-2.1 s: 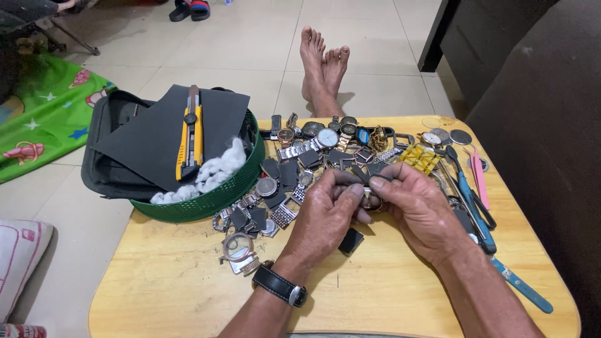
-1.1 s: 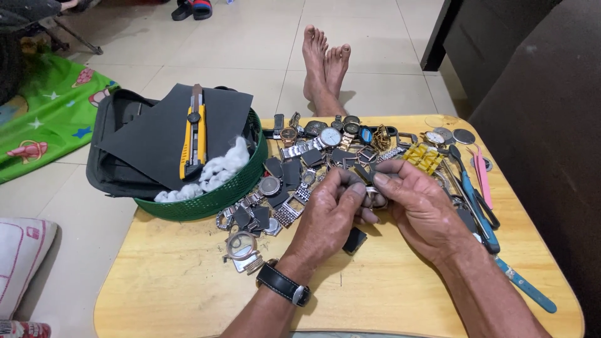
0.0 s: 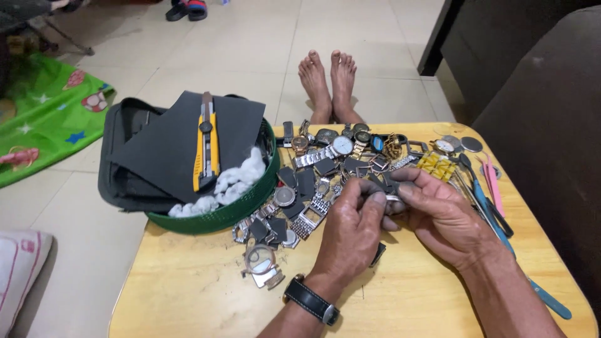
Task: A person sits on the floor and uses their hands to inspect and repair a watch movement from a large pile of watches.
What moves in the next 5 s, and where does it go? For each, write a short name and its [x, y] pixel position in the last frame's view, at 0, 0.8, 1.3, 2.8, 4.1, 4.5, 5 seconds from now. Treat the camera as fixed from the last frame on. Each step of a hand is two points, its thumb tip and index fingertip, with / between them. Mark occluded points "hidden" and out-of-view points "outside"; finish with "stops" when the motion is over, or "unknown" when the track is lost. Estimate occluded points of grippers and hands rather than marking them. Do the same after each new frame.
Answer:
silver metal watch case: [393, 203] [398, 208] [389, 202] [385, 200] [385, 202] [380, 198] [378, 197]
small dark sandpaper piece: [394, 185] [395, 189] [385, 185] stops
left hand: [385, 200]/[385, 200] [392, 207]/[394, 208] [384, 204]/[386, 200] [372, 200]/[384, 204] [379, 204]/[384, 213] [373, 199]/[377, 204] [372, 200]/[375, 205]
right hand: [405, 189]/[394, 175] [407, 193]/[398, 184] [398, 189]/[389, 182] [388, 179]/[387, 174] [388, 184]/[383, 177] stops

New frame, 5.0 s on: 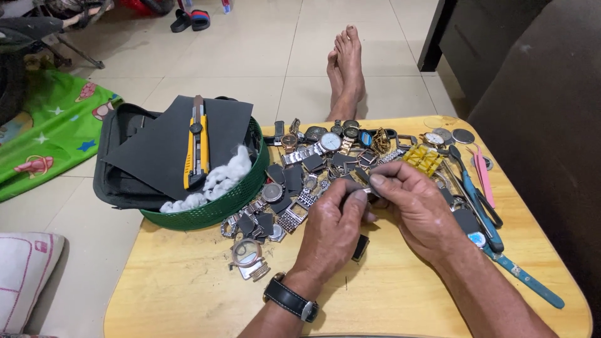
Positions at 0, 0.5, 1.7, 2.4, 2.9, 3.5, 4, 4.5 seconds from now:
left hand: [364, 197]/[367, 202] [367, 197]/[373, 201] [367, 199]/[370, 203] [370, 202]/[376, 206] [369, 201]/[381, 205] [362, 199]/[371, 201] [364, 196]/[369, 209] [361, 194]/[368, 206]
right hand: [379, 183]/[373, 175] [378, 181]/[373, 174] [379, 179]/[375, 171] [385, 176]/[381, 165] [377, 181]/[377, 170] [374, 184]/[374, 176] [370, 183]/[371, 175] [372, 181]/[373, 167]

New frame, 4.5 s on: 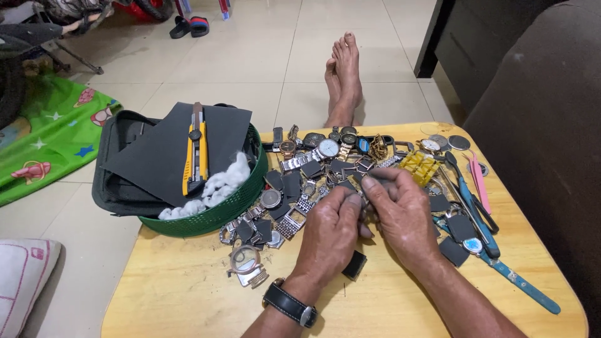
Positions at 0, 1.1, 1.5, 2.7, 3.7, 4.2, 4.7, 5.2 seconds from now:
small dark sandpaper piece: [362, 185] [369, 182] [364, 187] [366, 185] [375, 184] [369, 184] [374, 183] [369, 182]
left hand: [358, 200]/[365, 212] [362, 204]/[366, 216] [370, 201]/[366, 220] [367, 209]/[371, 223] [367, 208]/[371, 220] [368, 207]/[374, 218] [362, 204]/[367, 216] [368, 210]/[378, 216]
right hand: [369, 187]/[370, 173] [373, 183]/[375, 172] [368, 191]/[363, 181] [372, 186]/[367, 179] [386, 181]/[377, 177] [377, 183]/[371, 183] [383, 178]/[371, 175] [377, 182]/[369, 175]

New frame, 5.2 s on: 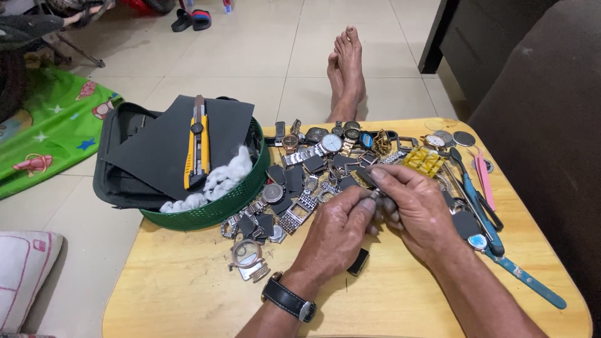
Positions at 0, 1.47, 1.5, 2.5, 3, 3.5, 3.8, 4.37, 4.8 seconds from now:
left hand: [371, 205]/[380, 212] [363, 199]/[361, 214] [363, 199]/[360, 215] [364, 202]/[368, 214] [361, 201]/[365, 211] [365, 200]/[366, 211] [366, 205]/[370, 207] [361, 203]/[372, 200] [361, 204]/[372, 199]
right hand: [380, 177]/[372, 170] [369, 188]/[365, 184] [368, 188]/[365, 184] [375, 184]/[374, 181] [375, 182]/[375, 180] [376, 186]/[373, 178] [375, 186]/[372, 180] [377, 178]/[374, 178] [375, 180]/[372, 182]

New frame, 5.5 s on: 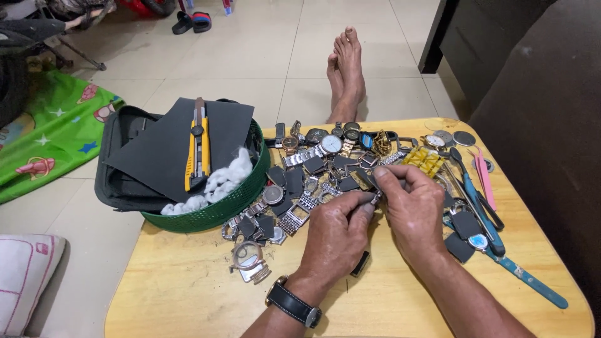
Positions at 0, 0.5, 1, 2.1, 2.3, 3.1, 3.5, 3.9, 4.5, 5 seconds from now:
small dark sandpaper piece: [374, 178] [379, 177] [372, 183] [366, 189] [370, 184] stops
left hand: [369, 210]/[378, 201] [382, 211]/[381, 205] [366, 198]/[376, 198] [361, 205]/[372, 197] [361, 205]/[373, 197] [365, 209]/[375, 202] [362, 207]/[371, 201] [366, 210]/[375, 203] [363, 209]/[372, 202] [358, 204]/[371, 196]

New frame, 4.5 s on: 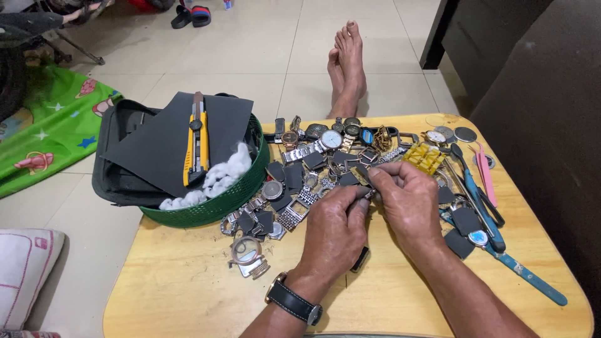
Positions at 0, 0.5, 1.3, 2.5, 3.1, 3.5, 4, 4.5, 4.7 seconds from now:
left hand: [362, 205]/[372, 199] [358, 201]/[371, 193] [359, 201]/[371, 193] [364, 203]/[372, 199] [356, 191]/[368, 198] [357, 193]/[371, 194] [353, 193]/[366, 191] stops
right hand: [373, 177]/[373, 173] [375, 171]/[375, 172] [375, 171]/[374, 171] [373, 182]/[373, 176] [386, 167]/[384, 167] [371, 173]/[370, 172] [376, 174]/[376, 172] [372, 177]/[371, 175] [371, 175]/[371, 173]

